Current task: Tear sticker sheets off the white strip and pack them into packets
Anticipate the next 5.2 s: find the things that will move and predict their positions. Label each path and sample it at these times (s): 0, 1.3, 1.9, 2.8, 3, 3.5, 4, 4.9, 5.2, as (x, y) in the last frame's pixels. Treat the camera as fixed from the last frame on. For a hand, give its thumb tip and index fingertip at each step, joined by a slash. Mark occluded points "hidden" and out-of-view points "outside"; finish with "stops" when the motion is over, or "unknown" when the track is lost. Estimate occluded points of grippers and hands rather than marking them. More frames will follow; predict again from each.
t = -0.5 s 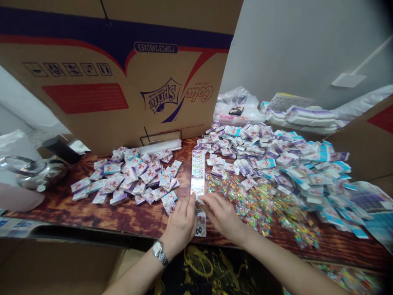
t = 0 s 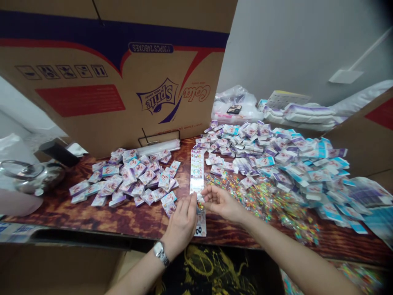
left hand: (193, 212)/(197, 195) (197, 215)/(206, 199) (196, 213)/(200, 201) (197, 215)/(198, 202) (195, 215)/(201, 203) (195, 213)/(193, 195) (193, 213)/(192, 190) (203, 227)/(205, 209) (203, 226)/(204, 207)
right hand: (202, 205)/(203, 197) (201, 212)/(197, 197) (204, 204)/(200, 197) (202, 202)/(202, 194) (202, 205)/(199, 201) (200, 203)/(197, 201) (202, 213)/(194, 199) (197, 193)/(195, 175) (197, 188)/(196, 173)

